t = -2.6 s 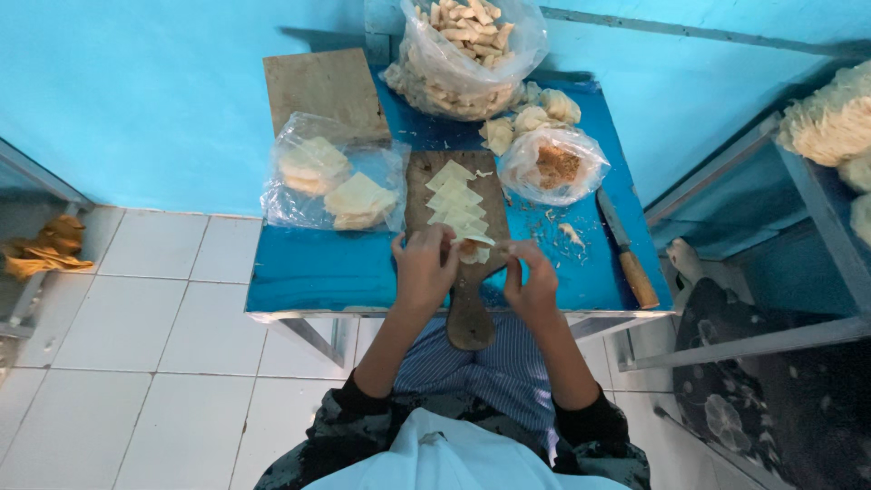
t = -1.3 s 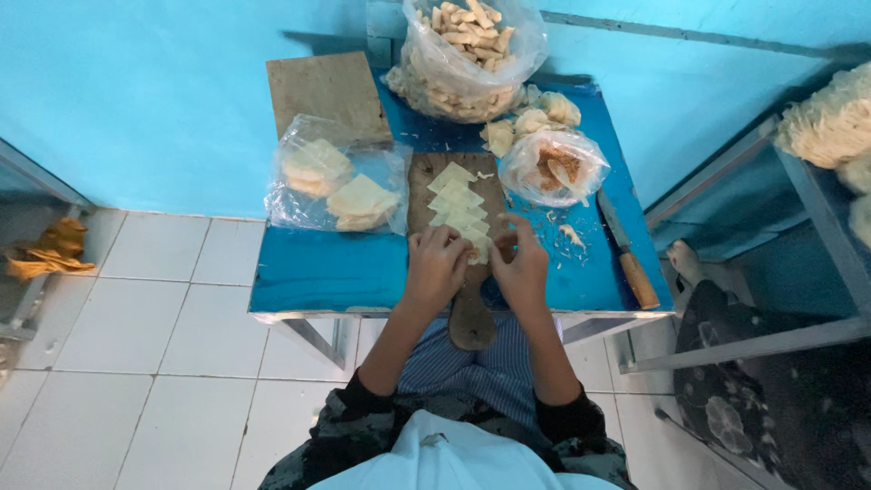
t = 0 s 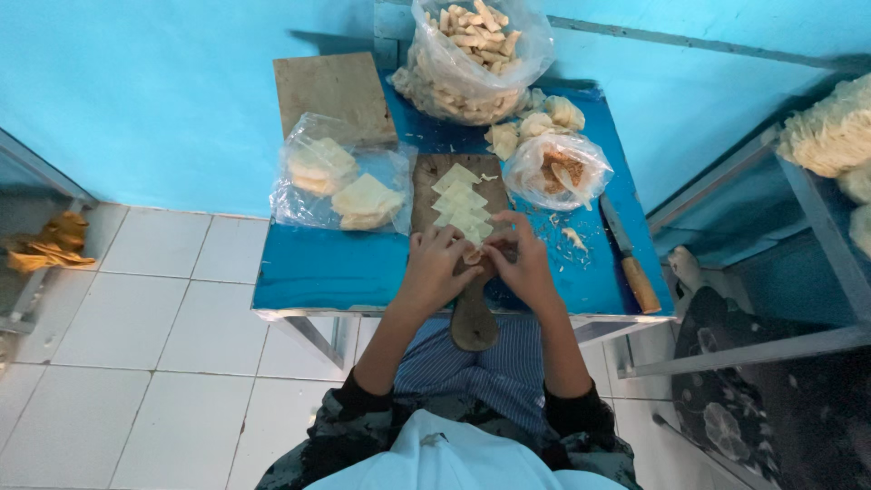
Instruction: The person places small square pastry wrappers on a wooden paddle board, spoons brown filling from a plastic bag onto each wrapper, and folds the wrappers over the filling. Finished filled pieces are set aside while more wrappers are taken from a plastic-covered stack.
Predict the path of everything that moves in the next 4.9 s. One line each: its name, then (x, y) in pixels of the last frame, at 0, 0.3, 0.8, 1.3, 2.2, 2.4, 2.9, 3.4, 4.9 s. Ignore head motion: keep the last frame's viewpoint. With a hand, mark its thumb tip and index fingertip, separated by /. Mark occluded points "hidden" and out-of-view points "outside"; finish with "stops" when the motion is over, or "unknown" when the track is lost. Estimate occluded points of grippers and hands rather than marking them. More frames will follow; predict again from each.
pale square pastry wrapper: (472, 253) (476, 250) (470, 244) (469, 242) (467, 238) (465, 234) (466, 233) (462, 222) hidden
left hand: (473, 272)/(469, 253) (471, 254)/(470, 249) (463, 249)/(466, 236) (462, 248)/(462, 246) (454, 242)/(458, 239) (455, 243)/(457, 230) (455, 241)/(457, 235) (451, 235)/(452, 226) (461, 227)/(449, 204)
right hand: (484, 249)/(496, 216) (482, 258)/(490, 225) (481, 243)/(483, 208) (474, 252)/(473, 216) (474, 243)/(475, 221) (474, 245)/(472, 225) (473, 239)/(465, 212) (472, 236)/(464, 214) (565, 96)/(581, 63)

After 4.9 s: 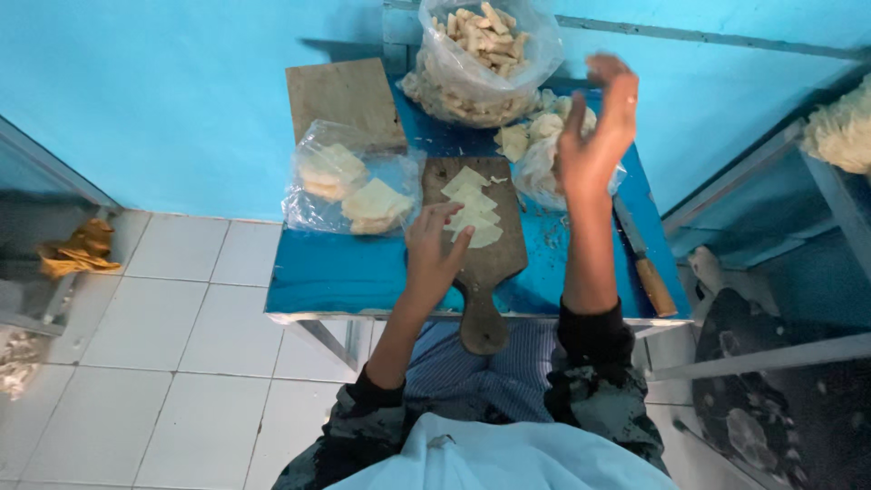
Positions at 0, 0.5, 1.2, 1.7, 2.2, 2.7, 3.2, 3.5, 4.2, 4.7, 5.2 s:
small white plastic spoon: hidden (582, 182) (587, 162) (583, 163) (586, 171) (588, 171) (589, 173) (590, 174) (543, 187) (505, 212) (491, 219)
left hand: (471, 229)/(460, 207) (473, 233)/(462, 210) (462, 232)/(451, 217) (460, 235)/(450, 220) (461, 236)/(445, 220) (462, 236)/(445, 219) (461, 235)/(443, 218) (463, 235)/(444, 218) (460, 233)/(451, 227) (461, 236)/(457, 215) (461, 233)/(456, 214)
right hand: (576, 97)/(591, 63) (583, 196)/(604, 175) (585, 164)/(605, 148) (584, 162)/(608, 149) (616, 166)/(638, 154) (620, 169)/(644, 158) (625, 169)/(647, 160) (629, 170)/(648, 160) (580, 179)/(597, 161) (523, 209)/(545, 185) (523, 216)/(537, 204)

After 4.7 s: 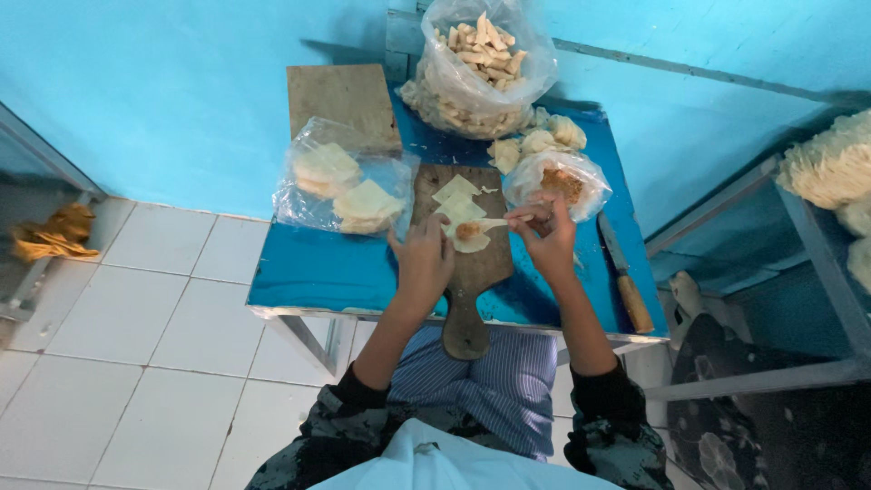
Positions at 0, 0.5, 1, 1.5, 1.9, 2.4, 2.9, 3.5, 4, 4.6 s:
small white plastic spoon: (494, 223) (480, 229) (575, 197) (561, 200) stops
left hand: (449, 244)/(447, 223) (450, 241)/(445, 222) (448, 245)/(449, 221) (456, 244)/(452, 237) (461, 243)/(457, 244) (459, 240)/(459, 234) (461, 242)/(459, 245) stops
right hand: (512, 221)/(534, 200) (511, 228)/(525, 217) (603, 200)/(621, 184) (488, 242)/(496, 212) (483, 236)/(488, 208) (476, 245)/(482, 223) (482, 252)/(494, 212) (473, 252)/(480, 214) (473, 240)/(474, 206) (474, 243)/(474, 215)

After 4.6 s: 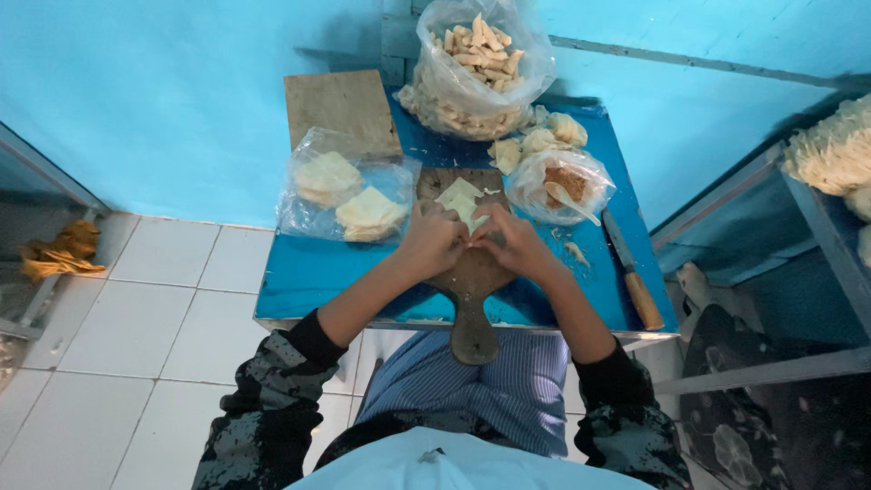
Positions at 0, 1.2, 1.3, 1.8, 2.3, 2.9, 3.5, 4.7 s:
pale square pastry wrapper: (471, 237) (468, 229) (468, 229) (470, 226) (464, 220) (468, 213) (472, 212) (478, 209)
left hand: (461, 248)/(463, 244) (460, 239)/(458, 236) (459, 238)/(458, 233) (459, 233)/(456, 230) (454, 223)/(451, 222) (467, 213)/(461, 184) (468, 219)/(475, 209) (474, 224)/(473, 202)
right hand: (478, 244)/(477, 216) (479, 235)/(473, 204) (477, 236)/(475, 204) (473, 234)/(471, 206) (471, 230)/(469, 204) (478, 215)/(493, 175) (486, 214)/(494, 176) (487, 215)/(515, 180)

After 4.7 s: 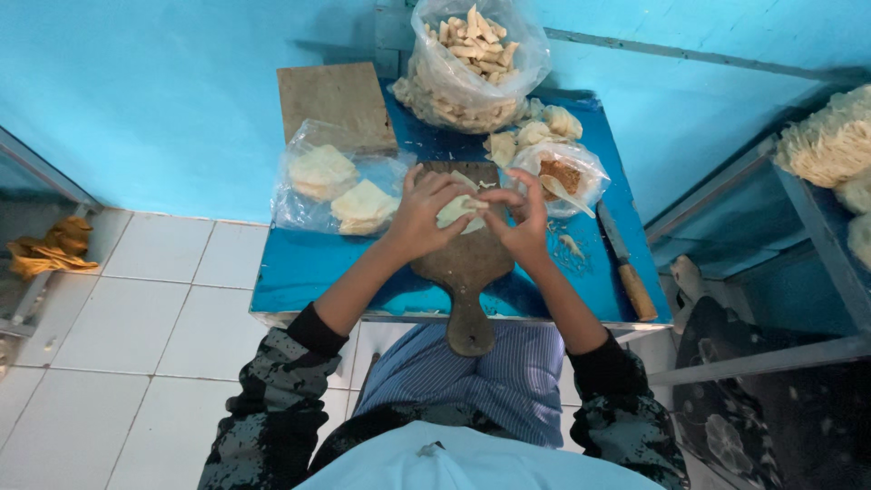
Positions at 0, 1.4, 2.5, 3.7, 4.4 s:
small white plastic spoon: (559, 191) (575, 181) (565, 176) (479, 210) (548, 185)
left hand: (469, 218)/(469, 195) (470, 215)/(470, 202) (449, 236)/(431, 216) (449, 214)/(446, 203) (459, 221)/(457, 217)
right hand: (483, 209)/(510, 174) (592, 172)/(605, 153) (597, 171)/(620, 155) (508, 212)/(514, 208) (532, 194)/(542, 170)

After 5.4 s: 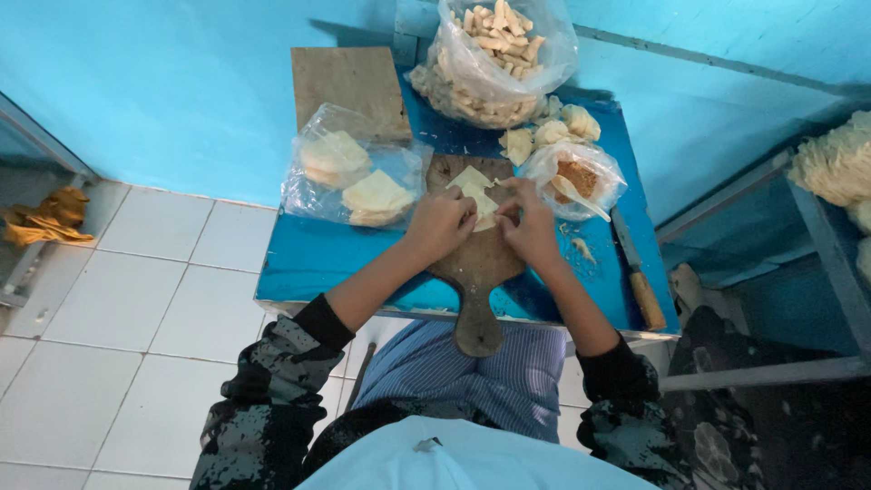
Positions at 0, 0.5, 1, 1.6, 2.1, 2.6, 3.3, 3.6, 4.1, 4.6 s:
pale square pastry wrapper: (483, 220) (483, 217) (478, 214) (479, 216) (477, 212) (477, 210) (477, 205) (473, 203) (473, 201) (476, 184)
left hand: (474, 219)/(469, 216) (473, 220)/(469, 217) (470, 219)/(474, 209) (471, 221)/(470, 217) (468, 211)/(470, 210) (466, 221)/(463, 217) (459, 211)/(461, 209) (463, 211)/(461, 205) (462, 204)/(461, 199) (465, 194)/(463, 168)
right hand: (500, 217)/(508, 182) (486, 212)/(506, 180) (483, 226)/(491, 189) (485, 219)/(495, 187) (482, 216)/(482, 181) (480, 224)/(483, 191) (481, 213)/(479, 187) (478, 208)/(474, 176) (475, 207)/(475, 181) (478, 187)/(497, 151)

